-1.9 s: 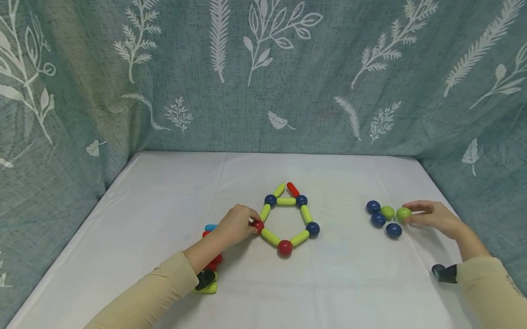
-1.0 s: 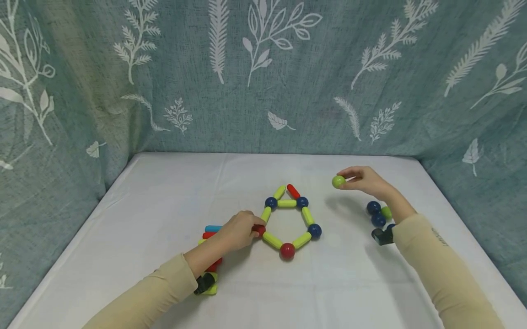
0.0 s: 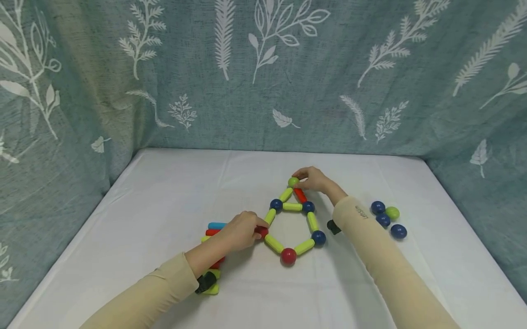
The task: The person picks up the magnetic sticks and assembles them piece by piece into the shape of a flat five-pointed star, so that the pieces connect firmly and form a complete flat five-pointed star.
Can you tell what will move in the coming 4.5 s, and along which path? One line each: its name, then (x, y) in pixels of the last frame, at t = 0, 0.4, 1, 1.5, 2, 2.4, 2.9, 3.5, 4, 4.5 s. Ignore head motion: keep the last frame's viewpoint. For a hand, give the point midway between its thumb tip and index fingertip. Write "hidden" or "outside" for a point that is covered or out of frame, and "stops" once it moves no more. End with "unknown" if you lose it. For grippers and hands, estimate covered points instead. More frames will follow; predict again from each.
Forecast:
pentagon frame of magnetic sticks and balls: (291, 229) (291, 230) (291, 229) (291, 229) (291, 228) (292, 226) (294, 222) (296, 216) stops
green magnetic ball: (293, 183) (293, 184) (293, 184) (293, 184) (293, 184) (278, 185) (258, 192) (250, 199) stops
left hand: (255, 230) (255, 230) (255, 231) (254, 231) (253, 231) (258, 239) (273, 248) (287, 243) stops
right hand: (282, 181) (282, 183) (300, 190) (308, 224) (306, 233) (309, 224) (307, 204) (302, 194) (302, 194) (305, 205)

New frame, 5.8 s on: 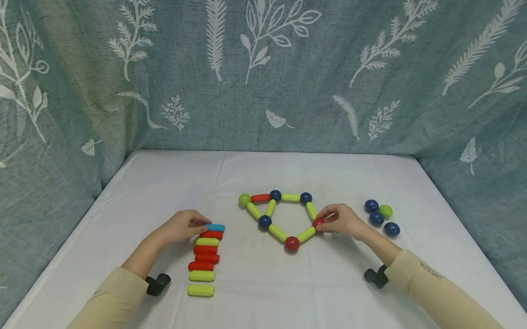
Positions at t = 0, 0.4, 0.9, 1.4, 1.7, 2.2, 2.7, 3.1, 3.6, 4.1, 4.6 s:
green magnetic ball: (245, 200) (245, 200) (245, 200) (245, 200) (245, 200) (245, 200) (242, 203) (242, 211) (250, 239) (263, 254) (263, 254)
light blue magnetic stick: (214, 228) (215, 213) (249, 172) (280, 179) (284, 186) (282, 186) (282, 186) (274, 188) (260, 197) (256, 209) (255, 209)
left hand: (201, 225) (201, 210) (235, 175) (266, 184) (270, 188) (268, 189) (246, 197) (236, 208) (242, 237) (255, 253) (255, 254)
right hand: (305, 221) (304, 220) (303, 221) (304, 220) (304, 220) (304, 220) (304, 221) (306, 212) (303, 198) (298, 193) (296, 192)

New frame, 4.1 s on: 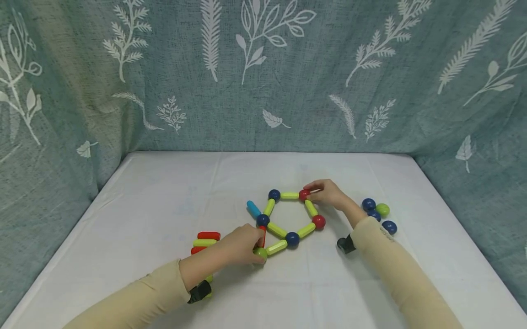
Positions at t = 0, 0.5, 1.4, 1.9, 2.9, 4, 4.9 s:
red magnetic stick: (209, 236) (209, 236) (209, 236) (210, 236) (244, 193) (259, 197) (259, 197)
left hand: (252, 253) (252, 254) (209, 230) (193, 233) (228, 193) (243, 196) (252, 245)

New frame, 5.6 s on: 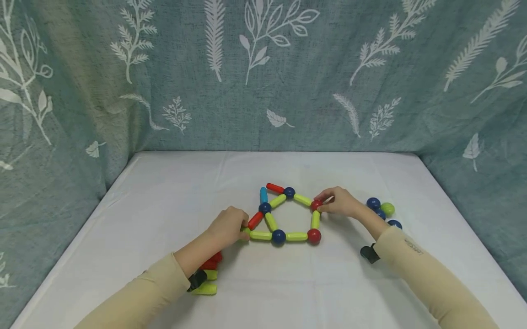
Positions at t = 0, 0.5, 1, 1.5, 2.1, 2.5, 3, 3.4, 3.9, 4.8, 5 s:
green magnetic ball: (245, 234) (243, 214) stops
light blue magnetic stick: (263, 196) (278, 192) stops
red magnetic stick: (275, 188) (292, 190) (295, 193) stops
green magnetic ball: (388, 209) (388, 209) (388, 209) (388, 209) (388, 209) (388, 209) (387, 208) (387, 208) (391, 202) (317, 181) (304, 179)
left hand: (238, 234) (236, 212) stops
right hand: (305, 204) (309, 225) (309, 230) (316, 226) (356, 202) (375, 200) (373, 206) (373, 206) (377, 199) (306, 180) (293, 178)

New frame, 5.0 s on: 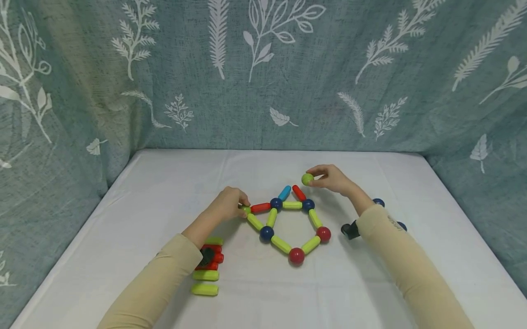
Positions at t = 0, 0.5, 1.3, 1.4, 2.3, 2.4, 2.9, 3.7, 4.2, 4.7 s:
green magnetic ball: (246, 211) (246, 212) (245, 211) (246, 211) (246, 212) (246, 212) (245, 212) (250, 245) (262, 262) (262, 264)
light blue magnetic stick: (285, 193) (285, 193) (285, 193) (285, 193) (285, 193) (285, 193) (285, 193) (264, 202) (256, 214) (255, 217)
red magnetic stick: (299, 193) (299, 193) (299, 193) (299, 193) (299, 193) (299, 193) (299, 193) (276, 195) (263, 202) (262, 203)
green magnetic ball: (307, 179) (293, 178) (291, 183) (291, 183) (291, 183) (291, 183) (291, 183) (261, 190) (248, 203) (246, 205)
left hand: (239, 210) (239, 210) (239, 211) (239, 211) (238, 210) (238, 210) (238, 212) (242, 244) (252, 263) (252, 264)
right hand: (296, 178) (282, 177) (285, 178) (286, 178) (309, 222) (310, 227) (310, 230) (310, 205) (301, 197) (300, 197)

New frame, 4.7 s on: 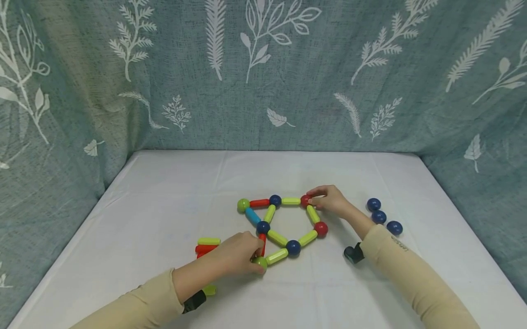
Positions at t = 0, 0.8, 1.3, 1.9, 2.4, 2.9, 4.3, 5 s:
lime green magnetic stick: (209, 241) (209, 241) (211, 239) (217, 220) (264, 188) (283, 186) (284, 191) (284, 191)
left hand: (250, 264) (199, 234) (198, 238) (206, 220) (250, 190) (269, 189) (247, 196) (238, 202)
right hand: (297, 197) (297, 197) (297, 197) (297, 197) (297, 198) (297, 197) (304, 205) (307, 221)

